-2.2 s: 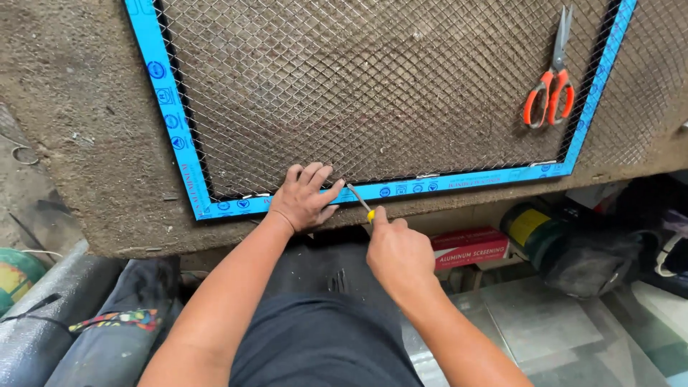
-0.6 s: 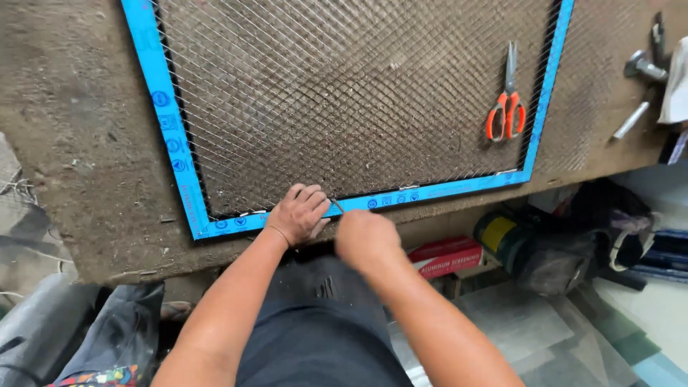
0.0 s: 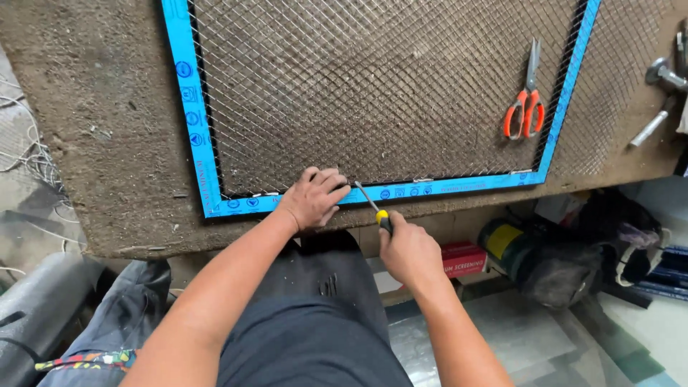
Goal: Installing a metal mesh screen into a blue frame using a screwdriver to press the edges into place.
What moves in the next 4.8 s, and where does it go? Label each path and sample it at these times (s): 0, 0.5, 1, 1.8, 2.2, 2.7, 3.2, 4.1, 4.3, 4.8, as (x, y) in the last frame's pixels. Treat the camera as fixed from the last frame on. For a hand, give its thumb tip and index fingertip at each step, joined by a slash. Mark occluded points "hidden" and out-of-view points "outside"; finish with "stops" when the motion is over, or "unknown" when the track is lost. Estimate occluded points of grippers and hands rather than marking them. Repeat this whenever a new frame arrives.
yellow-handled screwdriver: (381, 215) (364, 216) (452, 171) (361, 225) (354, 214) (357, 214) (355, 219) (347, 212) (345, 201) (349, 219)
left hand: (337, 209)/(346, 190) (346, 208)/(333, 190) (346, 208)/(344, 181) (307, 211)/(313, 176) (305, 209)/(312, 175) (305, 210)/(311, 179) stops
right hand: (383, 231)/(392, 216) (369, 228)/(377, 223) (450, 204)/(458, 197) (365, 241)/(368, 217) (364, 229)/(363, 210) (361, 228)/(366, 209) (357, 231)/(364, 214) (354, 236)/(357, 216) (357, 215)/(360, 204) (366, 248)/(359, 215)

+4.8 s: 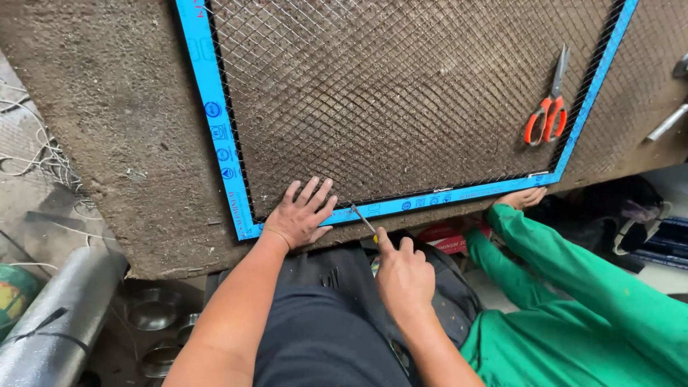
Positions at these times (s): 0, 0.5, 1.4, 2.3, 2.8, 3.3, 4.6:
yellow-handled screwdriver: (374, 234) (378, 236) (377, 231) (373, 239) (363, 232) outside (335, 235)
left hand: (331, 227)/(334, 199) (331, 226)/(334, 200) (333, 225)/(335, 199) (331, 225)/(334, 198) (332, 225)/(335, 200) (300, 203)/(307, 167) (291, 228)/(293, 198)
right hand: (391, 263)/(383, 230) (391, 260)/(385, 232) (385, 248)/(385, 226) (377, 252)/(385, 236) (372, 247)/(379, 229) (332, 195)/(332, 186) (347, 258)/(346, 231)

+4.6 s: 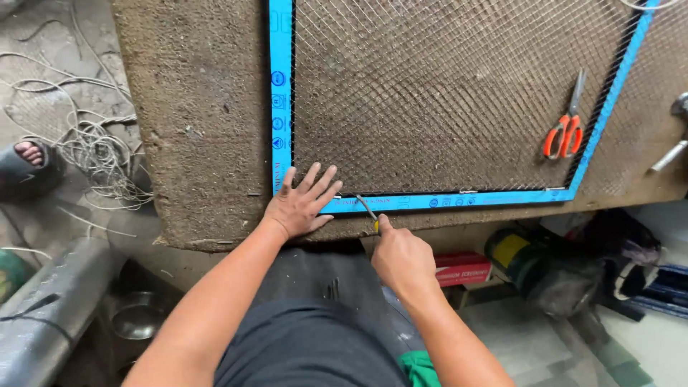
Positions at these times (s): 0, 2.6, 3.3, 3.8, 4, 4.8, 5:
yellow-handled screwdriver: (375, 223) (472, 227) (490, 198) (508, 195) (505, 197) (354, 197) (353, 199)
blue frame with metal mesh: (451, 91) (501, 26) (469, 14) (472, 16) (480, 11) (491, 14) (484, 48)
left hand: (329, 215)/(339, 184) (299, 181)/(278, 189) (293, 170)/(264, 171) (260, 154)/(242, 173) (289, 166)/(259, 167) (134, 167)/(122, 167) (131, 171)/(117, 169)
right hand: (387, 244)/(385, 220) (457, 222)/(451, 233) (481, 194)/(475, 204) (499, 185)/(489, 200) (495, 187)/(485, 195) (324, 188)/(329, 198) (323, 185)/(331, 197)

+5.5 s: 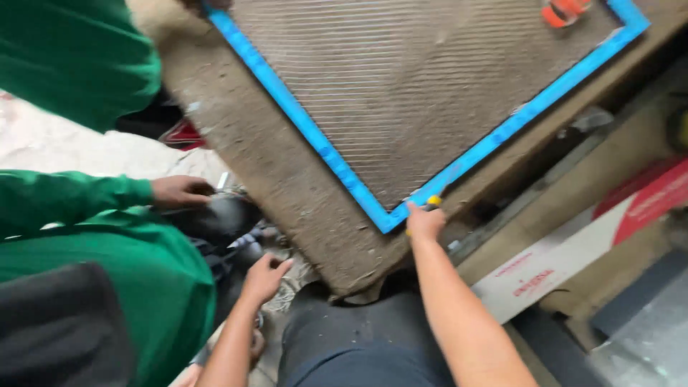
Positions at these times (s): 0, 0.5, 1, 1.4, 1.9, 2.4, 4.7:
yellow-handled screwdriver: (433, 202) (421, 223) (416, 227) (401, 245) (392, 250) (390, 232) hidden
blue frame with metal mesh: (403, 43) (406, 58) (365, 95) stops
left hand: (292, 261)/(279, 263) (303, 258)/(290, 255) (319, 172)/(335, 144) (311, 181)/(329, 150) (350, 222)/(376, 215) (356, 222)/(378, 215) outside
right hand: (407, 207)/(425, 211) (397, 225)/(403, 230) (395, 230)/(398, 235) (385, 239)/(388, 246) (378, 257)/(389, 264) (382, 240)/(395, 237) unknown

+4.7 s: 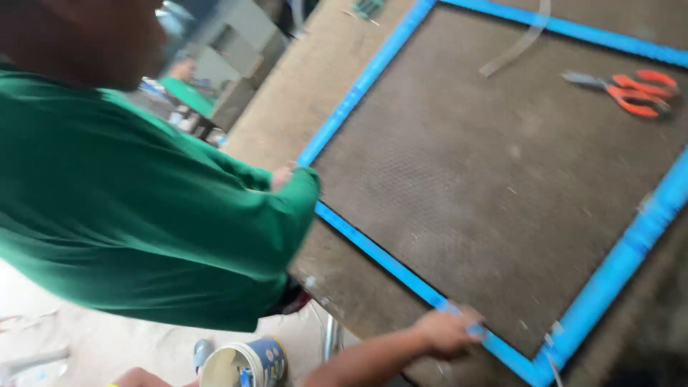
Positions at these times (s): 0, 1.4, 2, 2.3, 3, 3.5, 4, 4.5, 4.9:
yellow-handled screwdriver: hidden (402, 233) (403, 232) (398, 232) (397, 228) (394, 231) (395, 225) (386, 226) (382, 227)
left hand: (467, 352)/(480, 341) (346, 233)/(353, 209) stops

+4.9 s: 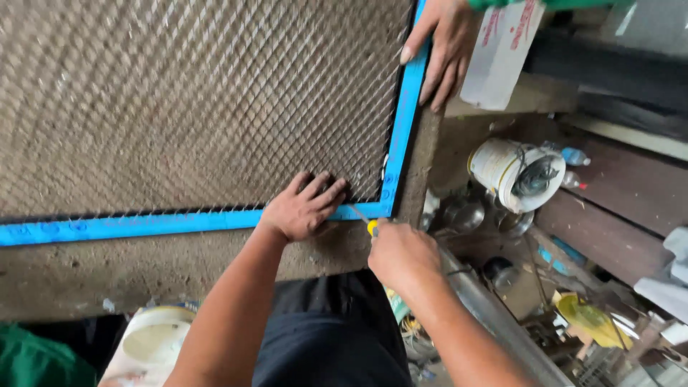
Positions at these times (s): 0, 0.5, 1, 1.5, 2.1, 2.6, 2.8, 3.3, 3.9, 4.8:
yellow-handled screwdriver: (372, 226) (376, 224) (367, 227) (367, 233) (362, 234) (350, 239) (361, 238) (358, 224) (354, 237) (342, 235)
left hand: (337, 218)/(341, 192) (336, 220)/(328, 200) (337, 218)/(329, 198) (301, 228)/(296, 208) (283, 222)/(282, 197) (270, 219)/(287, 193) (272, 218)/(286, 195) (275, 223)/(287, 202) (298, 220)/(312, 200) (294, 213)/(298, 201)
right hand: (376, 234)/(379, 225) (380, 239)/(387, 227) (369, 237)/(377, 228) (369, 249)/(380, 234) (362, 251)/(374, 237) (355, 254)/(363, 234) (365, 250)/(374, 231) (362, 242)/(372, 235) (357, 253)/(366, 234) (344, 248)/(360, 234)

